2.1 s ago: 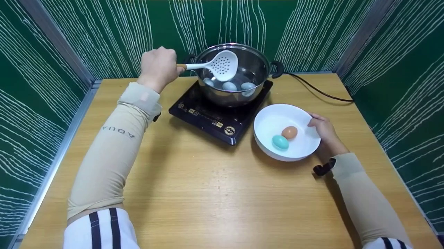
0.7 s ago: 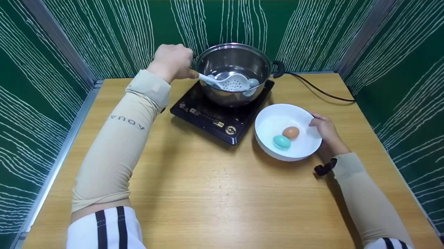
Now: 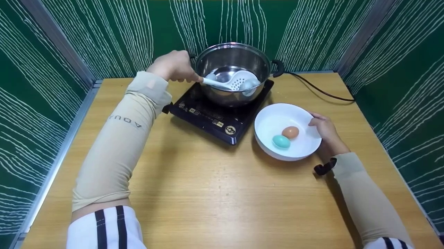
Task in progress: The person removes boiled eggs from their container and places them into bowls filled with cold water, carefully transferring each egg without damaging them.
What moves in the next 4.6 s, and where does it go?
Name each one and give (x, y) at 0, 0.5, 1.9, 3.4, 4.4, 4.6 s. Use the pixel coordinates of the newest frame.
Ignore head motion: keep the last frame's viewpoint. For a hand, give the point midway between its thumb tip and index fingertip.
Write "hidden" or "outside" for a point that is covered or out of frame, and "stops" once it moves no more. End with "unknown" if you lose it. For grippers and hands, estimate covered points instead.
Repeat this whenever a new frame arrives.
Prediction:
white slotted spoon with wooden handle: (231, 84) (228, 82) (225, 83) (225, 83) (228, 75) (228, 75)
pale blue-gray egg: hidden hidden hidden (247, 86) (247, 72) (248, 73)
left hand: (206, 81) (204, 80) (204, 71) (197, 78) stops

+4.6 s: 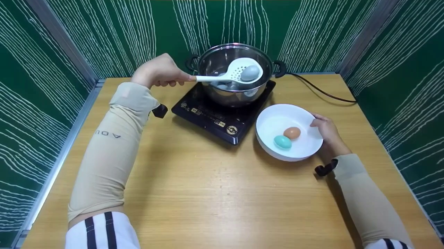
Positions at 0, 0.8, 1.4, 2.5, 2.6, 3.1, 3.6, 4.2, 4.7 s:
white slotted spoon with wooden handle: (230, 75) (231, 80) (246, 90) (262, 123) (264, 125) (265, 132) (267, 132) (266, 124) (269, 102)
pale blue-gray egg: (250, 73) (251, 79) (268, 91) (284, 129) (286, 132) (283, 143) stops
left hand: (198, 81) (196, 86) (207, 95) (224, 121) (225, 122) (227, 127) (231, 124) (228, 118) (223, 105)

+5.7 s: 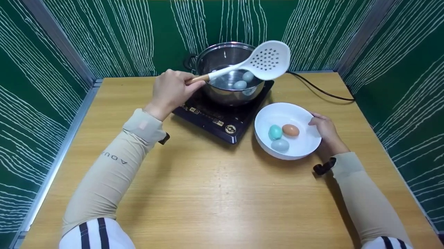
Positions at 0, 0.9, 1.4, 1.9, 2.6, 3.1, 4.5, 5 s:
white slotted spoon with wooden handle: (250, 64) (234, 55) (221, 60) (218, 65) (228, 69) (234, 77) stops
pale blue-gray egg: (248, 77) (248, 77) (248, 77) (248, 77) (248, 77) (255, 84) (255, 77) (254, 78)
left hand: (210, 80) (205, 73) (199, 68) (202, 66) (216, 65) (220, 70) (211, 84) (209, 87)

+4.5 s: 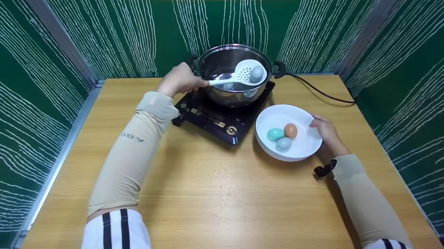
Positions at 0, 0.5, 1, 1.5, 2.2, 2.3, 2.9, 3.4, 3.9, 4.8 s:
white slotted spoon with wooden handle: (237, 77) (237, 77) (236, 79) (234, 77) (249, 86) (251, 88) (262, 104) (263, 122) (262, 128) (264, 134)
pale blue-gray egg: (257, 74) (256, 73) (256, 76) (256, 75) (268, 83) (269, 85) (269, 101) (287, 125) (286, 135) (284, 150)
left hand: (212, 85) (210, 88) (208, 90) (205, 90) (213, 98) (214, 100) (223, 113) (225, 124) (225, 129) (227, 128)

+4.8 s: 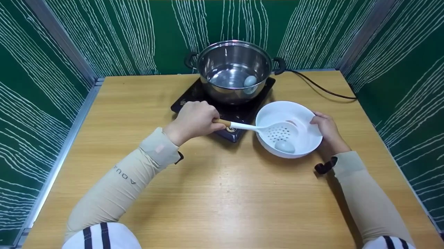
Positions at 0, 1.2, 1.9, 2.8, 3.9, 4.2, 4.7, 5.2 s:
white slotted spoon with wooden handle: (264, 131) (266, 97) (249, 73) (233, 58) (227, 74) (230, 76) (234, 82) (234, 83)
left hand: (228, 125) (220, 103) (209, 86) (202, 71) (207, 70) (212, 70) (216, 73) (216, 73)

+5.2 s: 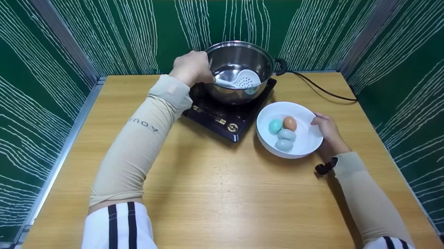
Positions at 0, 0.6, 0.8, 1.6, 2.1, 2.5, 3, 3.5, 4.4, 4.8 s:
white slotted spoon with wooden handle: (236, 83) (237, 81) (236, 79) (232, 72) (233, 71) (233, 71) (242, 77) (251, 89) (256, 112) (259, 117)
pale blue-gray egg: hidden (255, 80) (255, 78) (250, 69) (249, 68) (250, 69) (260, 77) (271, 90) (275, 116) (278, 123)
left hand: (218, 72) (213, 82) (212, 82) (206, 80) (204, 79) (203, 80) (208, 85) (215, 94) (220, 114) (221, 117)

